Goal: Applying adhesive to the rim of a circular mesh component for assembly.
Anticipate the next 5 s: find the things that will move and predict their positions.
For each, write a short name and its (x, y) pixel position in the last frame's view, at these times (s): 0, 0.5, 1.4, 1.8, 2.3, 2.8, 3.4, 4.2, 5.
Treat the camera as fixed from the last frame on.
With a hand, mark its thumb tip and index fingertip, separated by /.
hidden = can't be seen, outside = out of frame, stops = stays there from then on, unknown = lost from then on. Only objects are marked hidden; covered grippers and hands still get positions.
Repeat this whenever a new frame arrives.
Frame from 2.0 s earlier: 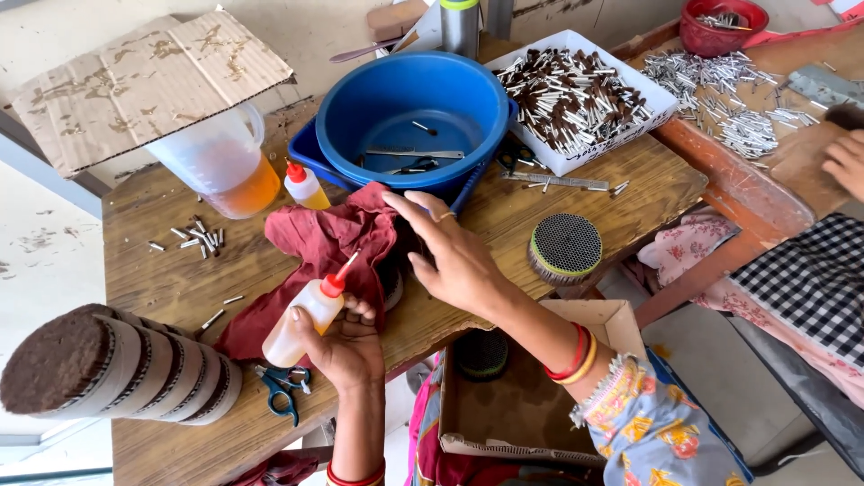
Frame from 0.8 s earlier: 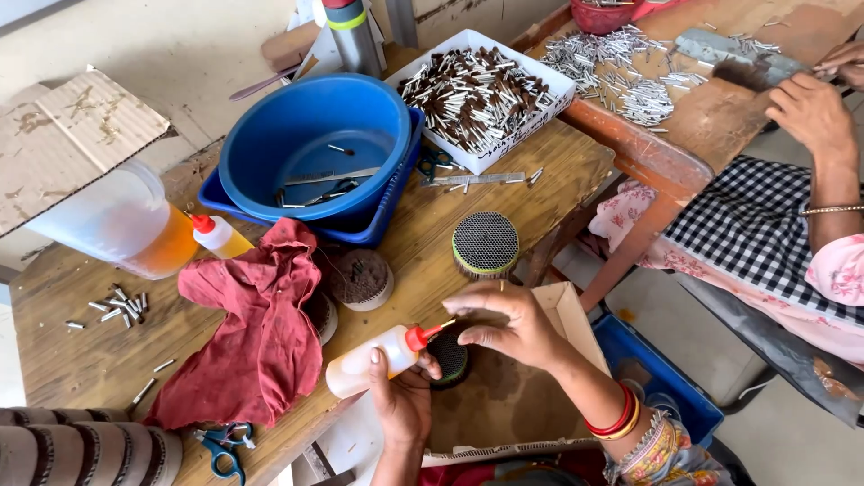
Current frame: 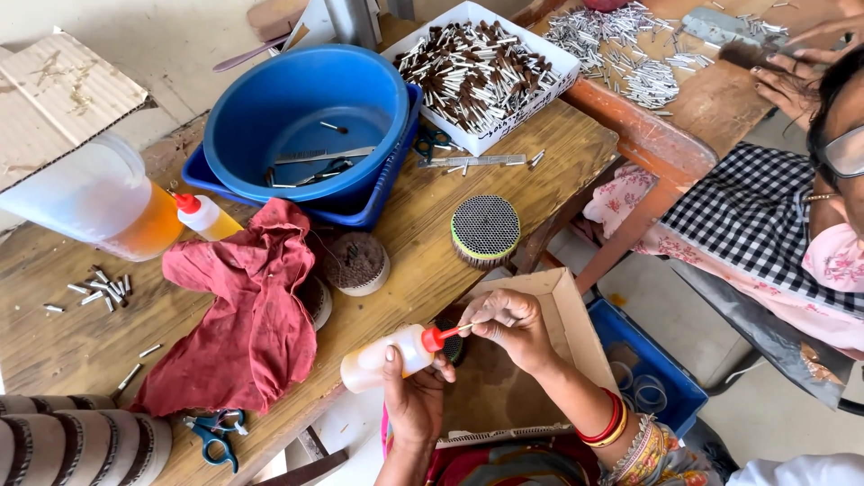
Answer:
glue squeeze bottle with red nozzle: (389, 358) (378, 364) (417, 426) (448, 440) (464, 437) (469, 438) stops
round mesh-faced bundle with green band: (485, 228) (485, 228) (506, 381) (506, 384) (509, 385) (510, 385) stops
left hand: (385, 350)/(423, 334) (376, 353)/(412, 340) (438, 418)/(433, 387) (475, 425)/(454, 389) (490, 424)/(466, 380) stops
right hand: (478, 325)/(482, 321) (497, 266)/(533, 214) (489, 426)/(531, 351) (488, 430)/(523, 358) (488, 433)/(522, 363) (490, 432)/(523, 362) (489, 431)/(522, 359) stops

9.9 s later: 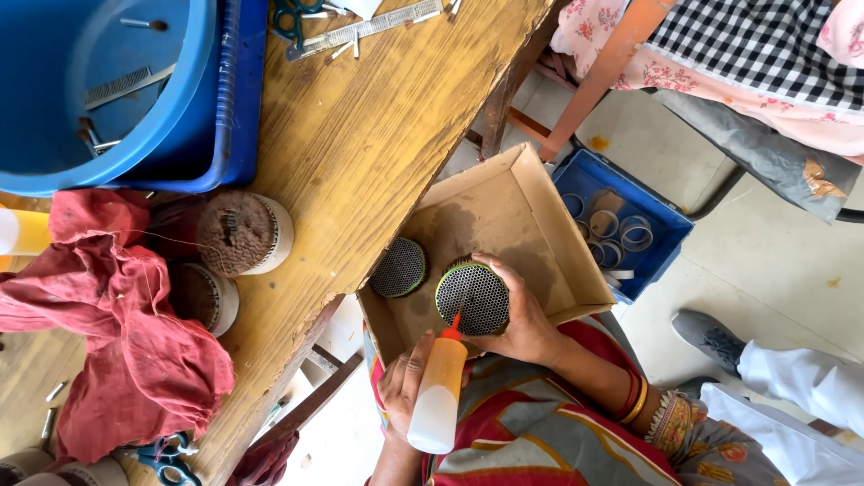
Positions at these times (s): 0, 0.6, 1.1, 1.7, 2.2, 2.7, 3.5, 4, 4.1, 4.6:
glue squeeze bottle with red nozzle: (437, 393) (438, 397) (437, 398) (436, 399) (436, 400) (436, 401) (425, 401) (437, 374) stops
left hand: (467, 366)/(427, 331) (467, 372)/(426, 335) (466, 373)/(426, 338) (465, 374)/(425, 339) (463, 374)/(425, 341) (461, 374)/(424, 343) (457, 380)/(420, 341) (465, 349)/(424, 314) stops
right hand: (462, 341)/(491, 262) (463, 337)/(493, 260) (463, 335)/(495, 258) (463, 334)/(495, 259) (463, 331)/(497, 256) (463, 330)/(498, 254) (461, 333)/(491, 256) (459, 345)/(478, 275) stops

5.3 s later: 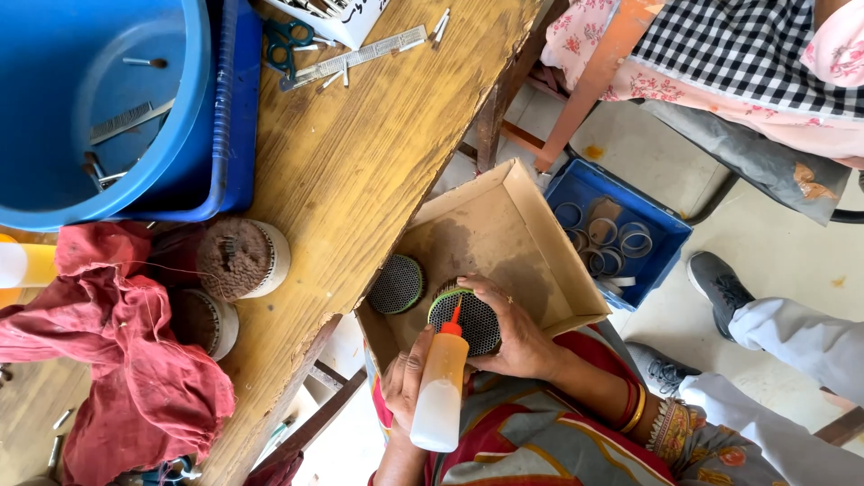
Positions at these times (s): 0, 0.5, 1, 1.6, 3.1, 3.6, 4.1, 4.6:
right hand: (461, 363)/(474, 292) (460, 361)/(475, 290) (460, 361)/(476, 289) (462, 359)/(476, 288) (463, 358)/(480, 284) (462, 359)/(483, 282) stops

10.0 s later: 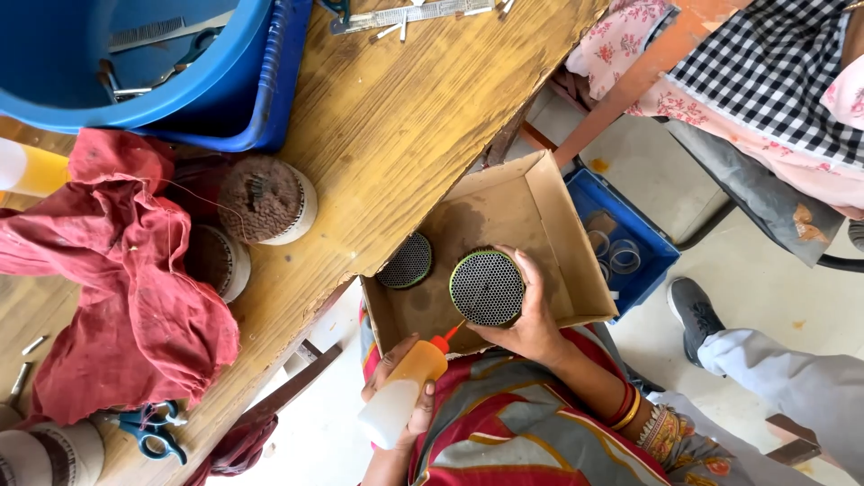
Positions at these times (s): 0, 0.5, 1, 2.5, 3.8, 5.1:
glue squeeze bottle with red nozzle: (404, 392) (401, 373) (430, 361) (444, 365) (445, 369) (444, 376)
round mesh-faced bundle with green band: (487, 288) (481, 298) (480, 306) (484, 304) stops
left hand: (432, 377)/(410, 338) (432, 362)/(408, 322) (459, 344)/(426, 301) (466, 345)/(434, 306) (475, 347)/(439, 310) (472, 354)/(437, 314)
right hand: (470, 324)/(517, 252) (468, 334)/(507, 264) (466, 345)/(499, 273) (468, 345)/(504, 274) (470, 342)/(507, 271) (471, 340)/(510, 268)

